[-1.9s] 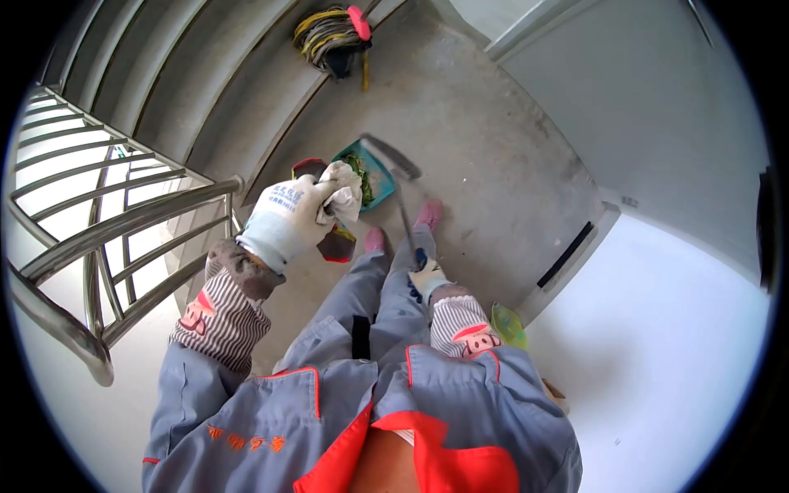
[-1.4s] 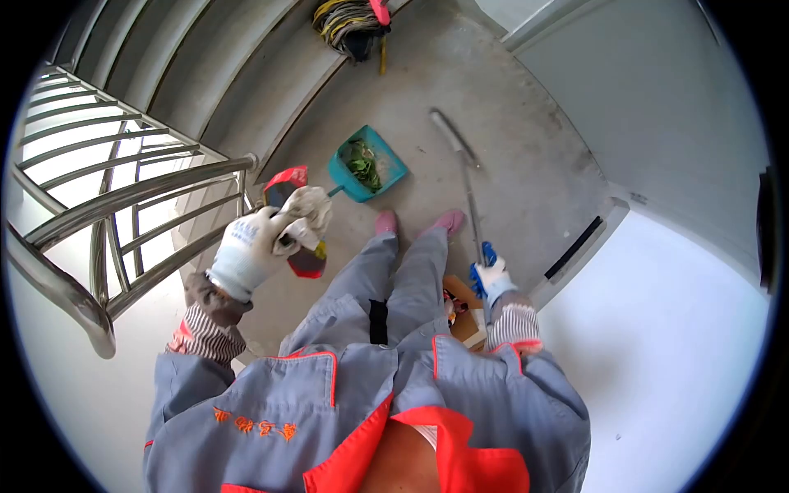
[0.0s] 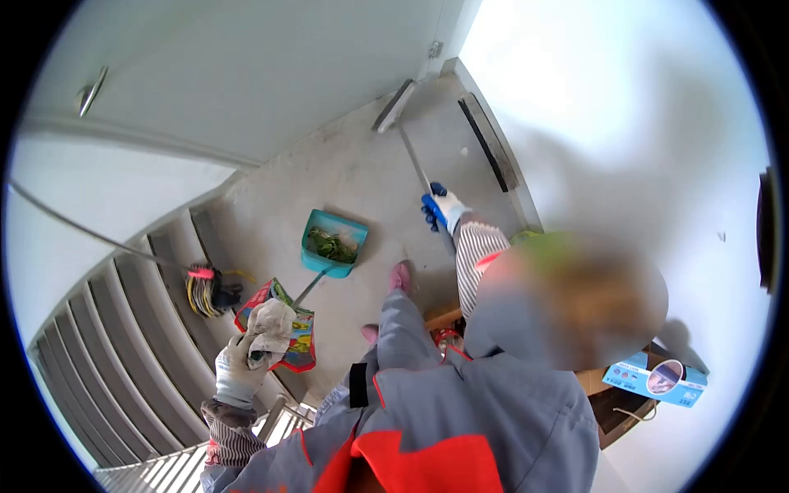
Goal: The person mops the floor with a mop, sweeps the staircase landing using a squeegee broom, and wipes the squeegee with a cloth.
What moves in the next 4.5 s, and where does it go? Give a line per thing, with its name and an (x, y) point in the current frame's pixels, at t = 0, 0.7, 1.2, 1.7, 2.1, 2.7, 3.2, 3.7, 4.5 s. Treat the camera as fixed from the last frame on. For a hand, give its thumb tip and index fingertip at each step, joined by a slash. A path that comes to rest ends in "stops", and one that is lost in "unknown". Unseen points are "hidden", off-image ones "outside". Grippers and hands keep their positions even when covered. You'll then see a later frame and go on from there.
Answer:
long-handled grey broom: (407, 142) (470, 108) (488, 174) (502, 189) (521, 223) (525, 246) (543, 248) (518, 239) (528, 252)
teal long-handled dustpan: (333, 244) (414, 167) (412, 189) (427, 205) (429, 224) (436, 237) (434, 230) (430, 219) (518, 216)
dirty white cloth: (271, 328) (341, 201) (338, 208) (347, 216) (352, 227) (362, 240) (366, 237) (365, 227) (475, 229)
red printed carton: (288, 330) (363, 213) (359, 233) (371, 244) (373, 260) (381, 274) (382, 272) (380, 265) (469, 251)
left hand: (266, 356)/(258, 335) (328, 224)/(327, 202) (323, 229)/(320, 210) (335, 236)/(329, 216) (341, 248)/(333, 225) (354, 261)/(345, 238) (356, 259)/(347, 235) (353, 250)/(346, 226) (459, 247)/(469, 230)
right hand: (422, 198)/(424, 197) (478, 144)/(479, 144) (491, 230)/(488, 227) (499, 236)/(499, 233) (504, 273)/(505, 272) (504, 310)/(500, 306) (522, 252)/(521, 257) (497, 272)/(499, 272) (520, 299)/(523, 295)

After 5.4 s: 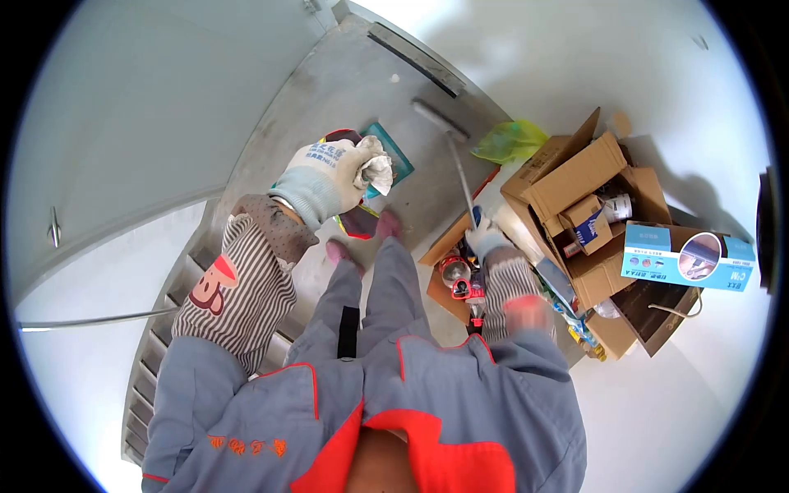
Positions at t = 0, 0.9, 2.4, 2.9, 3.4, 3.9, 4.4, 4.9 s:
long-handled grey broom: (455, 155) (390, 208) (370, 314) (344, 297) (335, 346) (345, 338) (357, 382) (313, 351)
teal long-handled dustpan: (387, 158) (266, 319) (333, 384) (310, 396) (305, 401) (306, 410) (318, 423) (312, 425)
dirty white cloth: (371, 166) (256, 337) (327, 403) (311, 416) (310, 417) (315, 423) (323, 428) (329, 439)
red printed carton: (355, 214) (262, 358) (332, 414) (320, 425) (321, 425) (323, 432) (334, 436) (333, 443)
left hand: (358, 175)/(369, 157) (254, 350)/(252, 335) (329, 415)/(323, 404) (318, 427)/(307, 416) (316, 426)/(306, 416) (320, 431)/(314, 424) (328, 435)/(322, 427) (336, 446)/(329, 441)
right hand: (460, 232)/(476, 214) (409, 265)/(414, 265) (403, 360)/(409, 343) (393, 331)/(389, 318) (374, 374)/(375, 358) (393, 378)/(393, 361) (395, 407)/(392, 392) (349, 369)/(347, 354)

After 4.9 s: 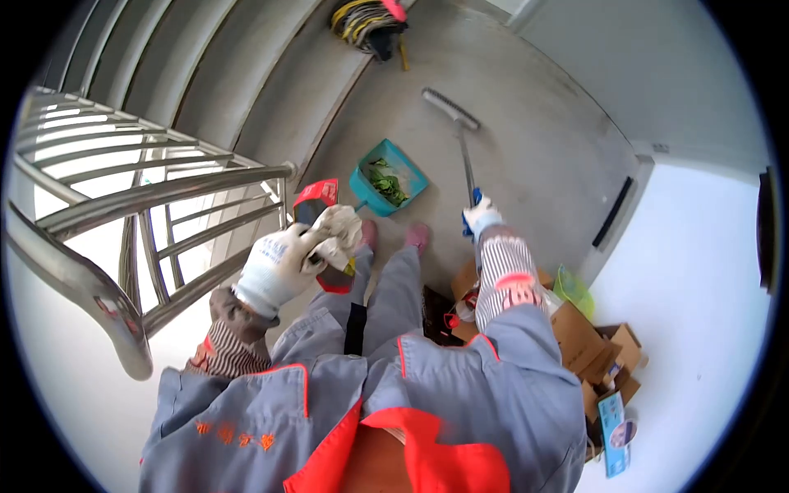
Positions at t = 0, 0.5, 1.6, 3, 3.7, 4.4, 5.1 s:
long-handled grey broom: (464, 143) (376, 171) (392, 240) (394, 284) (325, 305) (289, 318) (268, 252)
teal long-handled dustpan: (387, 179) (332, 245) (312, 278) (291, 325) (273, 331) (244, 343) (213, 299)
dirty white cloth: (337, 235) (286, 320) (276, 334) (261, 354) (258, 358) (242, 363) (212, 344)
red printed carton: (327, 253) (296, 324) (282, 336) (262, 364) (261, 367) (247, 372) (211, 337)
left hand: (325, 263)/(326, 238) (282, 345)/(277, 326) (273, 353)/(269, 339) (258, 367)/(254, 351) (256, 372)/(253, 359) (246, 376)/(241, 367) (214, 358)/(209, 352)
right hand: (461, 210)/(475, 198) (397, 228)/(403, 210) (438, 295)/(439, 275) (397, 343)/(406, 331) (349, 354)/(358, 338) (318, 351)/(319, 334) (299, 289)/(297, 272)

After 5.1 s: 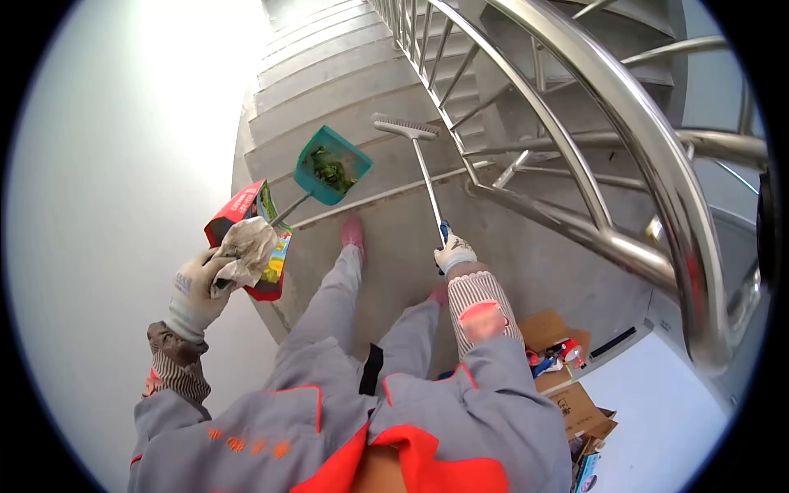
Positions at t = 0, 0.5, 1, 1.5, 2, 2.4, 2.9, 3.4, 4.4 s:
long-handled grey broom: (424, 169) (419, 143) (434, 158) (440, 156) (405, 165) (346, 162) (423, 145) (417, 118) (388, 136)
teal long-handled dustpan: (330, 166) (332, 143) (339, 124) (350, 118) (336, 122) (308, 119) (312, 113) (303, 100) (307, 110)
dirty white cloth: (248, 250) (250, 211) (269, 187) (300, 172) (326, 158) (314, 160) (292, 158) (266, 139) (298, 149)
red printed carton: (255, 234) (265, 195) (275, 167) (291, 145) (307, 134) (288, 134) (275, 135) (258, 125) (282, 121)
left hand: (230, 282)/(229, 263) (236, 238)/(236, 219) (249, 209)/(255, 191) (276, 191)/(287, 178) (305, 173)/(316, 164) (296, 178)/(305, 166) (268, 181)/(279, 169) (251, 160)/(254, 146) (277, 165)/(287, 157)
right hand: (438, 247)/(446, 224) (439, 213)/(447, 196) (441, 231)/(451, 214) (429, 216)/(444, 202) (414, 226)/(424, 212) (359, 226)/(370, 214) (433, 201)/(442, 187) (429, 159)/(434, 148) (387, 170)/(387, 175)

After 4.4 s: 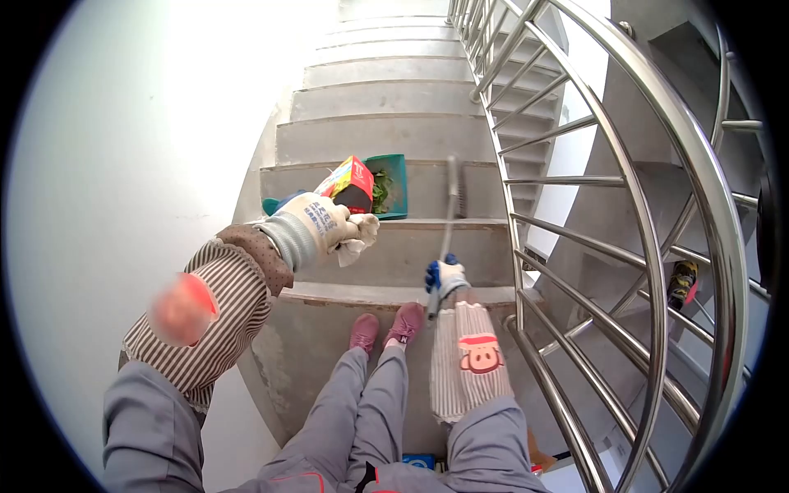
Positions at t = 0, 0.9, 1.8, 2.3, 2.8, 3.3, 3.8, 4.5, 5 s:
long-handled grey broom: (450, 222) (435, 231) (468, 342) (487, 363) (393, 357) (378, 360) (328, 320) (311, 428) (309, 471)
teal long-handled dustpan: (385, 186) (387, 178) (291, 270) (288, 368) (291, 396) (274, 415) (282, 413) (279, 430) (306, 422)
dirty white cloth: (357, 237) (378, 218) (210, 352) (226, 417) (255, 417) (263, 437) (280, 442) (274, 437) (303, 434)
red printed carton: (348, 187) (367, 170) (218, 335) (247, 422) (276, 435) (282, 450) (296, 453) (301, 459) (281, 427)
left hand: (326, 250)/(341, 240) (351, 220)/(373, 208) (198, 378)/(189, 361) (220, 435)/(213, 421) (254, 431)/(242, 416) (272, 451)/(259, 437) (289, 457)/(276, 443) (289, 457)/(269, 436) (309, 456)/(304, 433)
right hand: (436, 259)/(434, 266) (435, 259)/(438, 259) (473, 442)/(490, 414) (478, 431)/(495, 411) (411, 416)/(419, 392) (417, 411)/(420, 387) (363, 364)/(368, 344) (337, 454)/(336, 443) (298, 462)/(303, 466)

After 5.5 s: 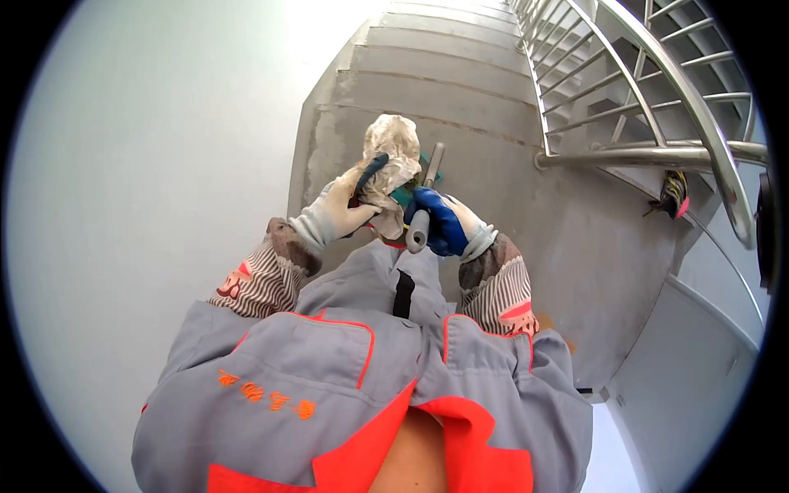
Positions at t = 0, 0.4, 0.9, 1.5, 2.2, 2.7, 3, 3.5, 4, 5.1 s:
long-handled grey broom: (425, 197) (420, 188) (418, 207) (448, 217) (463, 220) (459, 206) (414, 145) (467, 140) hidden hidden
teal long-handled dustpan: (413, 179) (412, 167) (415, 171) (407, 205) (411, 151) (415, 145) (456, 155) (527, 197) hidden hidden
dirty white cloth: (390, 160) (341, 152) (370, 178) (373, 166) (392, 173) (406, 194) (379, 144) outside (653, 210) (675, 224)
red printed carton: (387, 234) (364, 206) (390, 225) (406, 179) (410, 182) (417, 180) (403, 167) (467, 161) hidden hidden
left hand: (371, 207)/(384, 158) (333, 213)/(331, 156) (351, 227)/(356, 183) (358, 215)/(351, 175) (380, 224)/(384, 178) (400, 215)/(410, 182) (378, 170)/(380, 138) (491, 18)/outside (655, 203)/(663, 198) (700, 214)/(699, 204)
right hand: (422, 191)/(413, 219) (422, 234)/(414, 219) (413, 220)/(414, 214) (433, 213)/(435, 215) (442, 184)/(440, 213) (444, 208)/(430, 194) (422, 129)/(404, 144) (529, 163)/(505, 155) (645, 218)/(660, 203) (679, 231)/(675, 226)

